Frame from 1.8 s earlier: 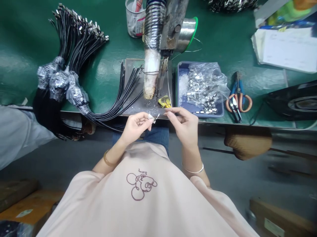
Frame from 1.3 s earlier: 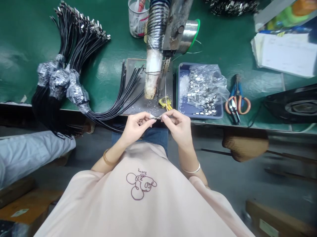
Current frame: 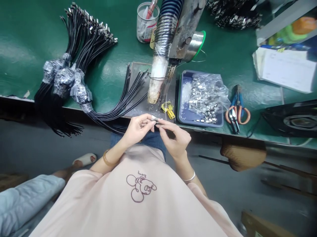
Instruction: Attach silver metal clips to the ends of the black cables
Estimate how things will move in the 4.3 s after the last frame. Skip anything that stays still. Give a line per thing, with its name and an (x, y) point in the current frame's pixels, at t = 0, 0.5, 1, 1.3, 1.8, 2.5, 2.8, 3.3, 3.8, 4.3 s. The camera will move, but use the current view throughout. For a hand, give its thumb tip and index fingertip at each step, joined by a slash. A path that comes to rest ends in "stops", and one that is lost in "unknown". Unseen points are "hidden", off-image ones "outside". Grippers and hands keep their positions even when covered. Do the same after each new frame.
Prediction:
black cable: (146, 123) (145, 119) (145, 114) (145, 114) (146, 118) (146, 120) (146, 118) stops
silver metal clip: (158, 122) (158, 114) (158, 111) (158, 110) (159, 115) (158, 117) (158, 113) stops
left hand: (161, 123)/(155, 123) (161, 116)/(155, 118) (160, 112)/(155, 114) (161, 112)/(154, 114) (162, 116)/(156, 119) (160, 119)/(156, 121) (159, 116)/(157, 118) (159, 112)/(157, 115) (160, 113)/(157, 115) (160, 115)/(157, 116)
right hand: (160, 128)/(157, 128) (163, 119)/(160, 122) (163, 116)/(161, 119) (163, 115)/(161, 119) (165, 116)/(164, 118) (166, 117)/(166, 121) (162, 117)/(160, 120) stops

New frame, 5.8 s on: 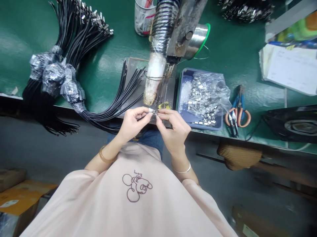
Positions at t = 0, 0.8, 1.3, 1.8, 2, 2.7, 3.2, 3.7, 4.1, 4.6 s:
black cable: (142, 116) (143, 117) (143, 117) (143, 117) (145, 119) (144, 118) (145, 115) (145, 116) (144, 117) (146, 145)
silver metal clip: (155, 112) (156, 113) (155, 112) (155, 114) (155, 114) (155, 115) (156, 112) (156, 112) (155, 115) (156, 154)
left hand: (155, 116)/(154, 116) (154, 116)/(153, 118) (152, 115)/(153, 116) (152, 116)/(153, 118) (154, 117)/(153, 119) (153, 117)/(153, 120) (154, 115)/(153, 118) (155, 115)/(153, 118) (155, 116)/(151, 120) (154, 156)/(150, 155)
right hand: (158, 116)/(156, 120) (159, 117)/(157, 121) (159, 116)/(156, 120) (158, 117)/(156, 121) (159, 117)/(158, 120) (158, 117)/(155, 121) (158, 116)/(156, 120) (157, 116)/(156, 121) (158, 117)/(156, 122) (190, 114)/(190, 119)

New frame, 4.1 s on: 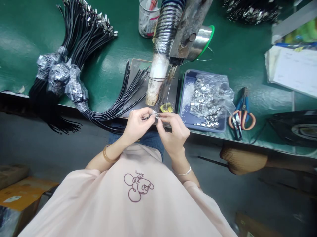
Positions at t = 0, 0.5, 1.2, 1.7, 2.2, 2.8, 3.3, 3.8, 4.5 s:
black cable: (146, 117) (148, 145) (147, 125) (145, 123) (149, 124) (146, 127) (147, 125) (146, 120) (146, 112)
silver metal clip: (157, 115) (157, 155) hidden hidden hidden hidden hidden hidden hidden
silver metal clip: hidden hidden (189, 114) (186, 118) (161, 120) (158, 125) (159, 127) (158, 121) (157, 115)
left hand: (157, 116)/(153, 120) (155, 157)/(151, 155) (160, 126)/(155, 131) (160, 122)/(152, 126) (155, 123)/(151, 128) (159, 126)/(153, 131) (162, 130)/(156, 130) (161, 123)/(152, 124) (162, 115)/(153, 116)
right hand: (160, 118)/(158, 123) (192, 115)/(192, 120) (187, 115)/(189, 117) (184, 118)/(186, 119) (164, 119)/(160, 125) (165, 120)/(162, 124) (160, 121)/(163, 131) (161, 124)/(161, 126) (160, 117)/(158, 120)

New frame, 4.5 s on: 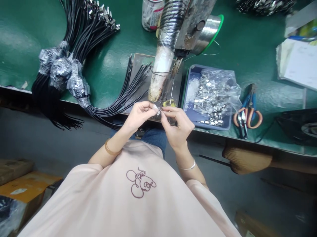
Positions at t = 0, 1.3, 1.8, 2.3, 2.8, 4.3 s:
black cable: (149, 109) (148, 110) (147, 134) hidden hidden hidden
black cable: hidden hidden hidden (138, 99) (135, 97) (143, 132)
silver metal clip: (159, 111) (159, 112) (153, 134) hidden hidden hidden
left hand: (165, 111)/(156, 112) (162, 113)/(155, 114) (149, 137)/(147, 140) (137, 103)/(139, 101) (131, 99)/(133, 100) (151, 139)/(150, 135)
right hand: (163, 113)/(160, 116) (162, 115)/(160, 120) (198, 131)/(198, 132) (209, 113)/(212, 115) (209, 118)/(214, 121) (202, 115)/(205, 118)

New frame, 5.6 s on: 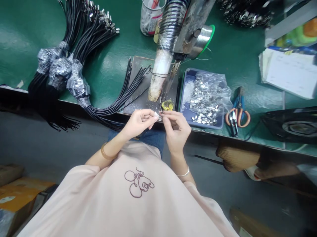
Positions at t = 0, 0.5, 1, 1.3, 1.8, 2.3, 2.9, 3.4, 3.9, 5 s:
black cable: (148, 118) (149, 114) (147, 112) (148, 111) (148, 108) (148, 110) (148, 108) (147, 112) (148, 115) (149, 123)
silver metal clip: (160, 117) (161, 117) (159, 114) (159, 112) (159, 110) (159, 112) (159, 109) (159, 113) (159, 115) (159, 126)
left hand: (165, 119)/(156, 123) (161, 118)/(156, 119) (163, 115)/(156, 119) (162, 112)/(156, 115) (163, 109)/(158, 112) (160, 111)/(157, 113) (161, 110)/(158, 112) (160, 113)/(158, 116) (159, 115)/(157, 119) (156, 127)/(156, 131)
right hand: (165, 118)/(162, 118) (169, 118)/(168, 119) (163, 118)/(160, 121) (163, 118)/(160, 121) (162, 114)/(161, 117) (162, 116)/(161, 120) (163, 113)/(161, 117) (162, 117)/(161, 121) (162, 119)/(161, 123) (190, 118)/(185, 119)

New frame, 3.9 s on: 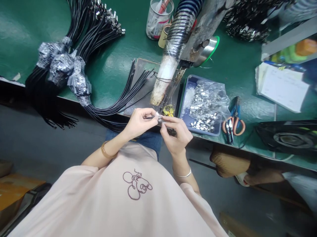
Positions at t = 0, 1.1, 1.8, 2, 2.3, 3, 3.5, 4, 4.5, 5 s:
yellow plastic tool: (168, 111) (168, 111) (167, 113) (177, 111) (167, 114) (170, 110) stops
black cable: (149, 118) (149, 126) (117, 128) (107, 127) (121, 123) (149, 114) (150, 113) (150, 113) (150, 119) (149, 121)
silver metal clip: (160, 119) (159, 129) (124, 130) (114, 130) (129, 128) (160, 115) (161, 114) (161, 114) (161, 118) (161, 117)
left hand: (160, 119)/(157, 122) (156, 130)/(155, 134) (124, 129)/(122, 130) (113, 130)/(111, 132) (131, 127)/(127, 128) (158, 116)/(156, 118) (159, 115)/(158, 116) (160, 114)/(157, 117) (160, 120)/(156, 123) (159, 120)/(156, 125)
right hand: (162, 123)/(161, 127) (191, 124)/(186, 125) (165, 120)/(173, 129) (170, 118)/(176, 127) (165, 118)/(171, 125) (163, 120)/(162, 123) (164, 119)/(162, 122) (163, 120)/(162, 125) (166, 118)/(165, 122) (163, 120)/(162, 122)

